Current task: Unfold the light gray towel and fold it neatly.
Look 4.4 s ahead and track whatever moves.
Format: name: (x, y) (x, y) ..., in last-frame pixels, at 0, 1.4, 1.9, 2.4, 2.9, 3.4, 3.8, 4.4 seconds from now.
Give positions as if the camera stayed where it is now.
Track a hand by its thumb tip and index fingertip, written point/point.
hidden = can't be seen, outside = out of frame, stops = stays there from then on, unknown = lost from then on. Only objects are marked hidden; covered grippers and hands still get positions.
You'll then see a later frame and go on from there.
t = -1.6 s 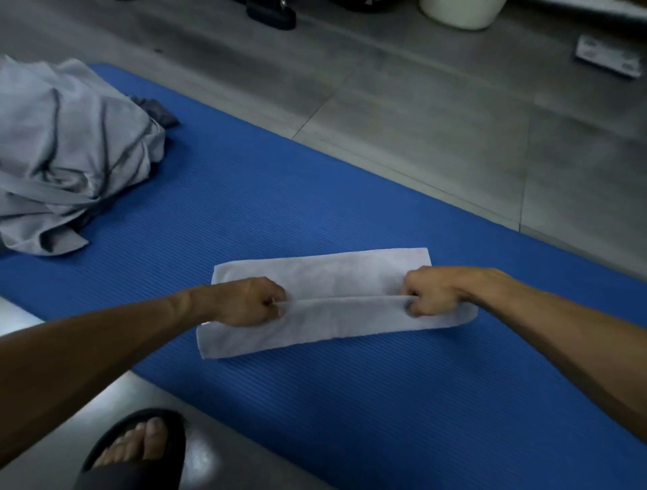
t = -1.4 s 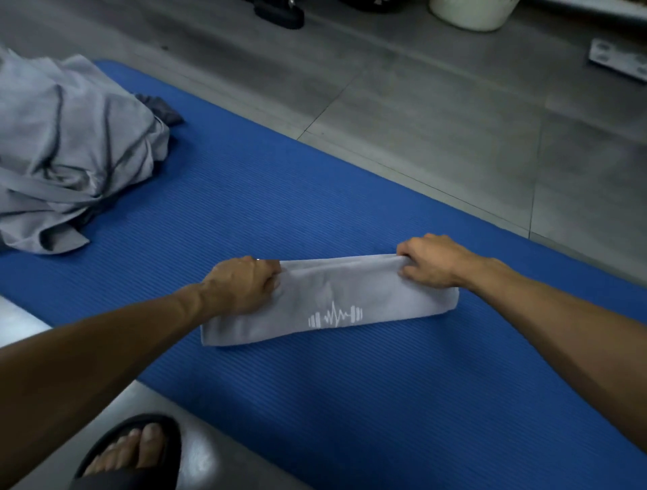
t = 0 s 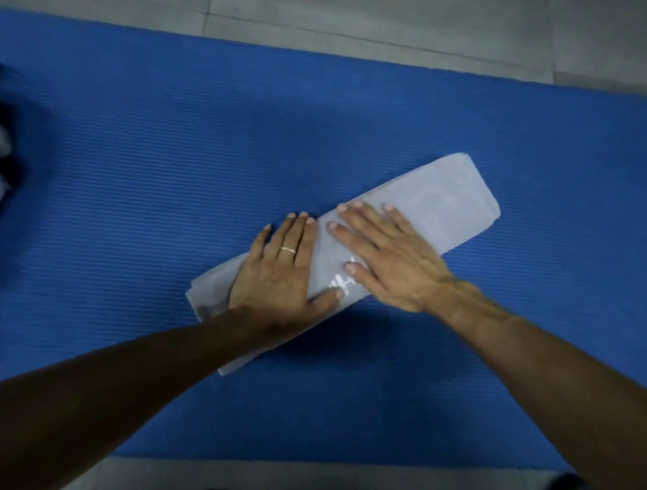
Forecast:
light gray towel: (339, 258) (316, 298) (387, 270) (386, 260) (382, 263) (385, 254) (321, 225) (414, 279)
left hand: (339, 288)/(306, 225) (205, 200)/(271, 249) (353, 284)/(322, 270) (351, 318)/(366, 286) (349, 342)/(370, 287) (361, 316)/(381, 271) (311, 247)/(298, 207) (291, 356)/(272, 330)
right hand: (348, 266)/(338, 224) (317, 286)/(304, 285) (437, 235)/(436, 220) (442, 226)/(478, 202) (450, 221)/(440, 176) (440, 281)/(401, 221) (360, 223)/(360, 198) (460, 301)/(517, 295)

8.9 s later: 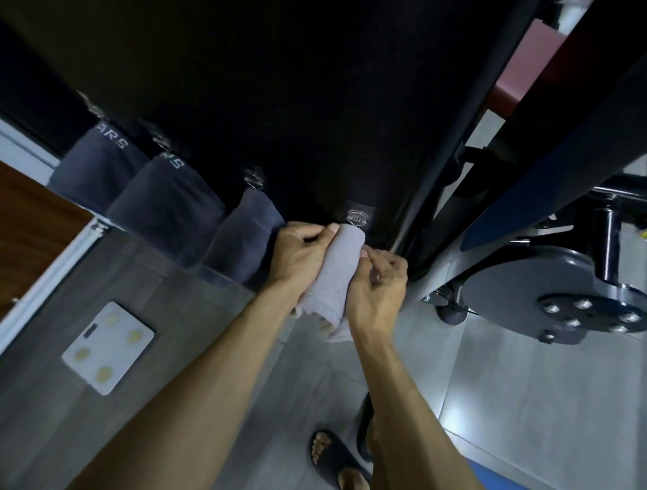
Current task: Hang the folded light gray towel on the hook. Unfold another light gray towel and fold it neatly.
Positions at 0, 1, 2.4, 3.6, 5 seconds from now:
light gray towel: (334, 278) (323, 295) outside hidden hidden
left hand: (332, 222)/(338, 234) (284, 302)/(280, 286) unknown
right hand: (365, 252)/(357, 245) (326, 255)/(328, 225) unknown

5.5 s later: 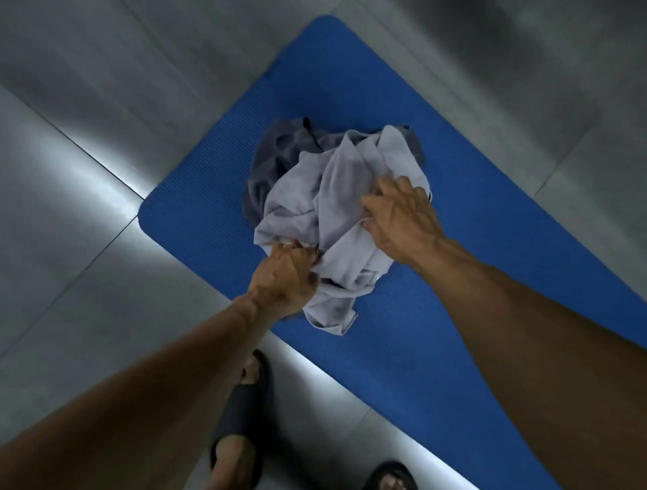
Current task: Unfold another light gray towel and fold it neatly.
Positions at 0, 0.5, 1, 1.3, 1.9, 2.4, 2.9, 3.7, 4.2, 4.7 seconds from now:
light gray towel: (349, 222) (459, 233) outside outside outside outside (607, 415) (638, 416) (634, 433) (638, 443)
left hand: (316, 271)/(309, 265) (450, 269)/(432, 291) outside outside outside outside outside outside outside outside/(581, 465)
right hand: (367, 217)/(365, 210) (600, 230)/(587, 241) outside outside outside outside outside outside outside outside

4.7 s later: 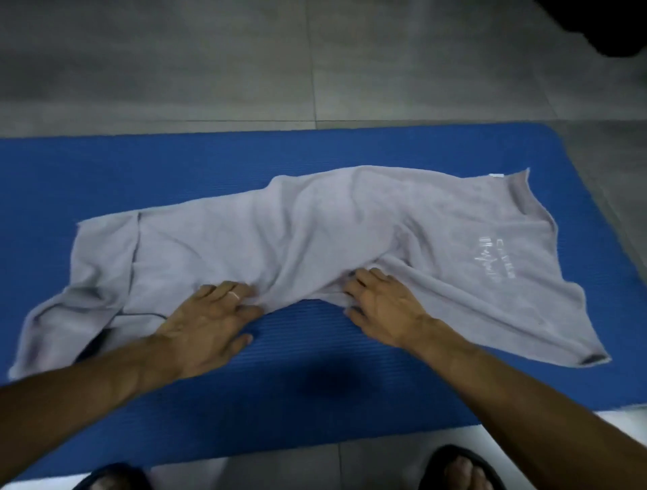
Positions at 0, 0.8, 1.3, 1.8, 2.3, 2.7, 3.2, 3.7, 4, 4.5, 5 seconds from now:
light gray towel: (318, 242) (345, 278) (248, 294) (185, 281) (131, 302) (117, 307) (155, 290) (169, 297) (211, 286) (257, 274) (254, 274)
left hand: (246, 336)/(249, 317) (121, 321)/(113, 310) (72, 369)/(55, 362) outside outside outside (6, 325)/outside (66, 255)/(62, 237) (153, 204)/(143, 177) (284, 210)/(273, 176) (355, 247)/(343, 216)
right hand: (355, 315)/(354, 297) (214, 274)/(208, 266) (113, 233)/(117, 222) (75, 168)/(79, 166) (28, 228)/(6, 222) (26, 256)/(24, 257) (27, 208)/(14, 185) (87, 195)/(90, 170) (217, 182)/(228, 160) (353, 196)/(361, 175) (448, 208)/(463, 194)

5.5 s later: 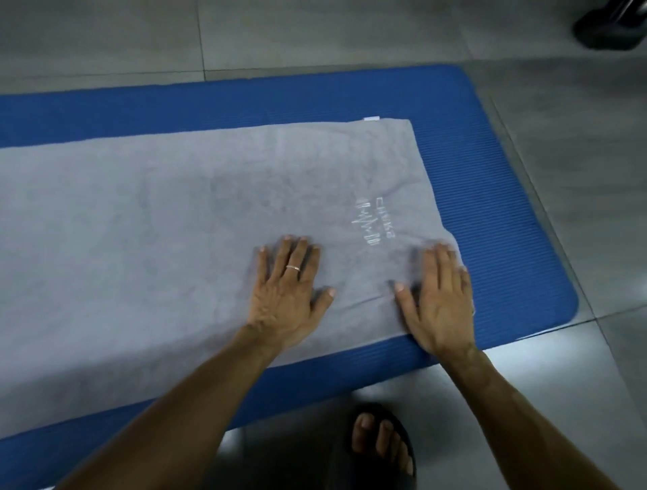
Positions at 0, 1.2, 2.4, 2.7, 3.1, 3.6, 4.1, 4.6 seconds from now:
light gray towel: (182, 263) (273, 243) (137, 258) (52, 299) outside outside outside outside
left hand: (330, 290)/(310, 254) (412, 237)/(420, 203) (142, 251)/(155, 255) outside outside outside outside outside
right hand: (394, 284)/(423, 249) (441, 166)/(441, 143) (219, 86)/(216, 90) (32, 94)/(45, 100) outside outside outside outside

